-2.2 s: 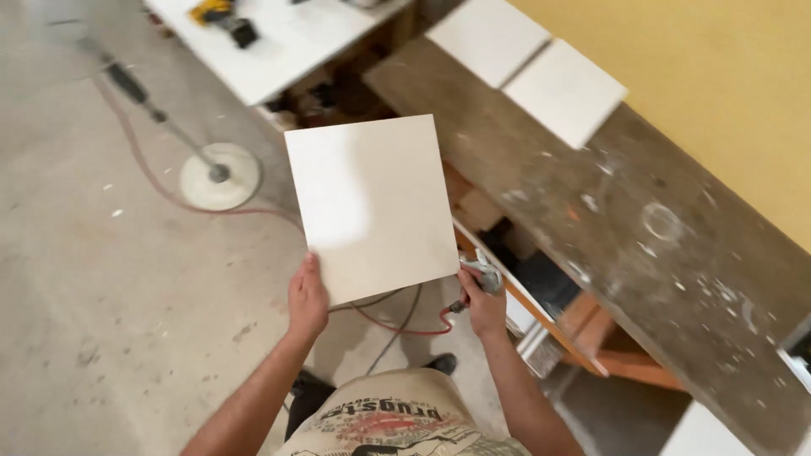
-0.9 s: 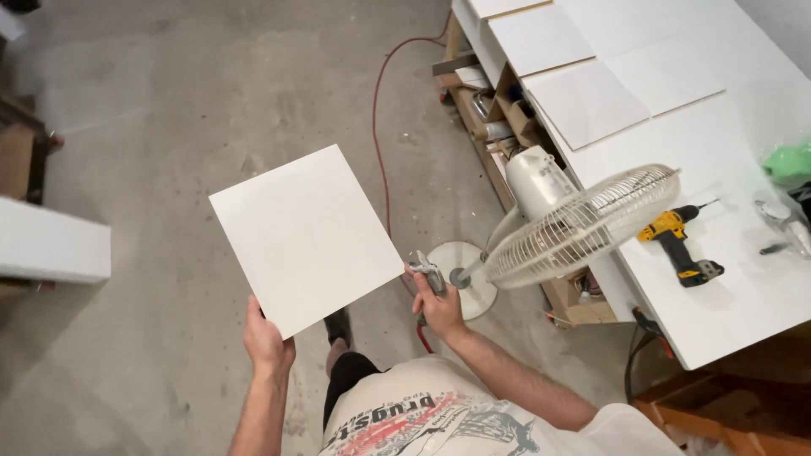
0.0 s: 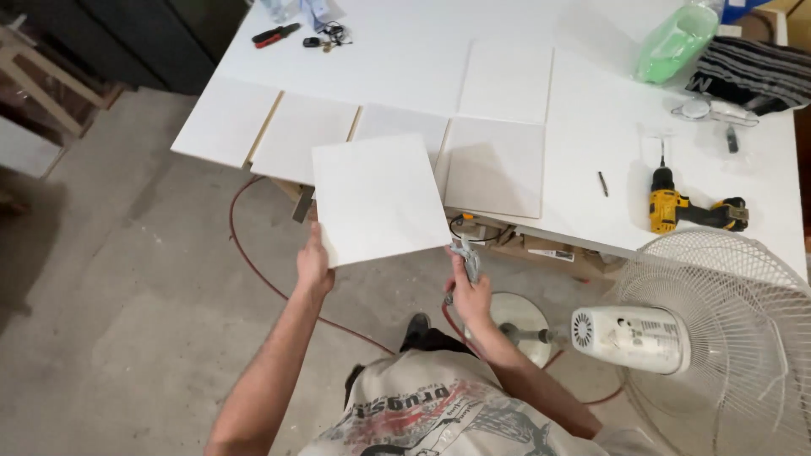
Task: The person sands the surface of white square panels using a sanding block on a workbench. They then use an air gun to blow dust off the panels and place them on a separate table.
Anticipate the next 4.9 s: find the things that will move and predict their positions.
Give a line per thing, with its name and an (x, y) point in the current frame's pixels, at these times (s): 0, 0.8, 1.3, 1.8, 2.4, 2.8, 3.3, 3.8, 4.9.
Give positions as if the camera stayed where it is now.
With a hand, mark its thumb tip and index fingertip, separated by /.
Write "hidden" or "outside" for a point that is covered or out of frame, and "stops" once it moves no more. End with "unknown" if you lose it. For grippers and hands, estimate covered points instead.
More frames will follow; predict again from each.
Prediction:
white square panel: (379, 199) (394, 13) (406, 30) (421, 57) hidden hidden hidden hidden hidden
gray air gun with red hose: (466, 261) (438, 99) (458, 171) outside outside outside outside outside outside
left hand: (317, 226)/(327, 236) (368, 47)/(372, 73) (378, 52)/(373, 85) (505, 305)/(500, 304) outside outside outside outside outside
right hand: (454, 252)/(438, 277) (429, 86)/(422, 101) (456, 156)/(444, 165) outside outside outside outside outside outside

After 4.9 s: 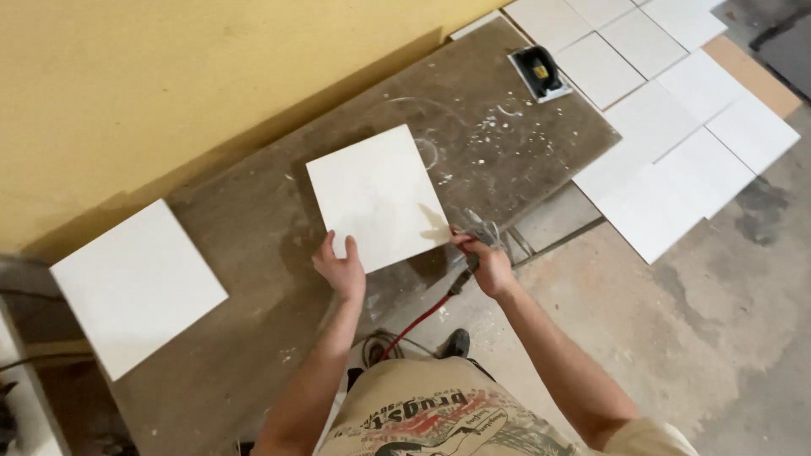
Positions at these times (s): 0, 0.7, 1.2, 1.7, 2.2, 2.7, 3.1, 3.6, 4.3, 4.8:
white square panel: (378, 199) (438, 210) (437, 214) (440, 214) (432, 217) (440, 217) (442, 218) (438, 212) (430, 218) (439, 217)
gray air gun with red hose: (479, 236) (529, 279) (511, 268) (514, 252) (512, 226) (468, 229) (457, 256) (475, 284) (518, 258) (494, 266)
left hand: (347, 239)/(331, 233) (458, 258)/(457, 237) (482, 220)/(470, 185) (504, 262)/(505, 232) (497, 203)/(487, 170) (427, 191)/(404, 159) (440, 245)/(431, 205) (457, 276)/(448, 235) (494, 186)/(481, 154) (445, 218)/(413, 191)
right hand: (467, 255)/(454, 243) (519, 279)/(518, 265) (497, 262)/(509, 271) (502, 248)/(509, 263) (504, 223)/(510, 236) (458, 228)/(471, 244) (448, 257)/(464, 272) (463, 282)/(477, 288) (506, 256)/(517, 266) (483, 264)/(493, 270)

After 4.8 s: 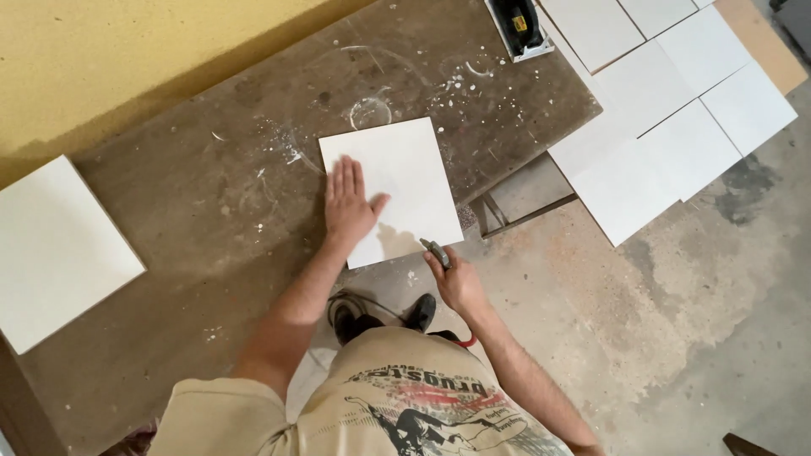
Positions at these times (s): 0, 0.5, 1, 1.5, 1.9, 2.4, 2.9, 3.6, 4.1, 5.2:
white square panel: (390, 191) (391, 191) (399, 189) (387, 191) (294, 367) outside outside outside outside outside
gray air gun with red hose: (437, 253) (455, 247) (487, 241) (487, 247) (409, 312) outside outside outside outside outside
left hand: (390, 196)/(357, 163) (370, 219)/(343, 189) (333, 217)/(337, 222) (320, 232)/(322, 228) outside outside outside outside outside outside
right hand: (423, 253)/(438, 257) (436, 251)/(447, 258) (475, 237)/(465, 231) (478, 240)/(456, 246) (400, 321)/(388, 321) outside outside outside outside outside

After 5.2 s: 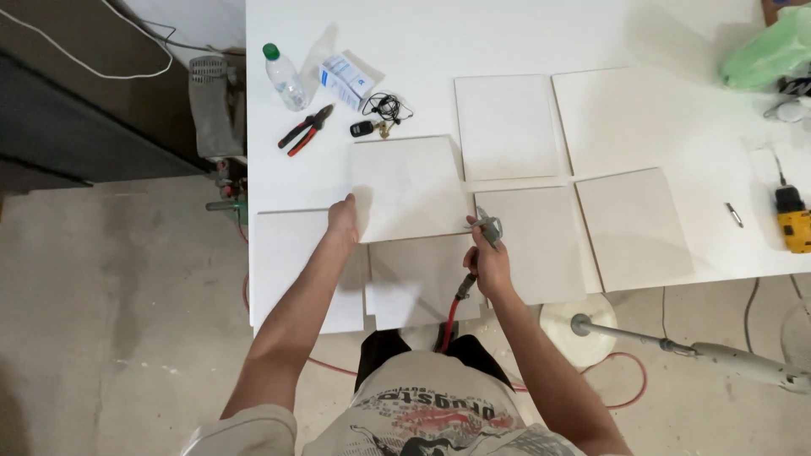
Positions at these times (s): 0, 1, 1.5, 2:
white square panel: (409, 189) (405, 136) (403, 135) (410, 144)
gray air gun with red hose: (488, 231) (518, 291) (523, 303) (515, 326)
keys with black fob: (369, 128) (369, 128) (369, 128) (369, 54)
left hand: (353, 193)/(352, 201) (350, 139)/(355, 144) (348, 136)/(351, 151) (375, 68)/(379, 54)
right hand: (477, 225)/(467, 221) (507, 278)/(496, 267) (512, 291)/(504, 278) (507, 310)/(500, 301)

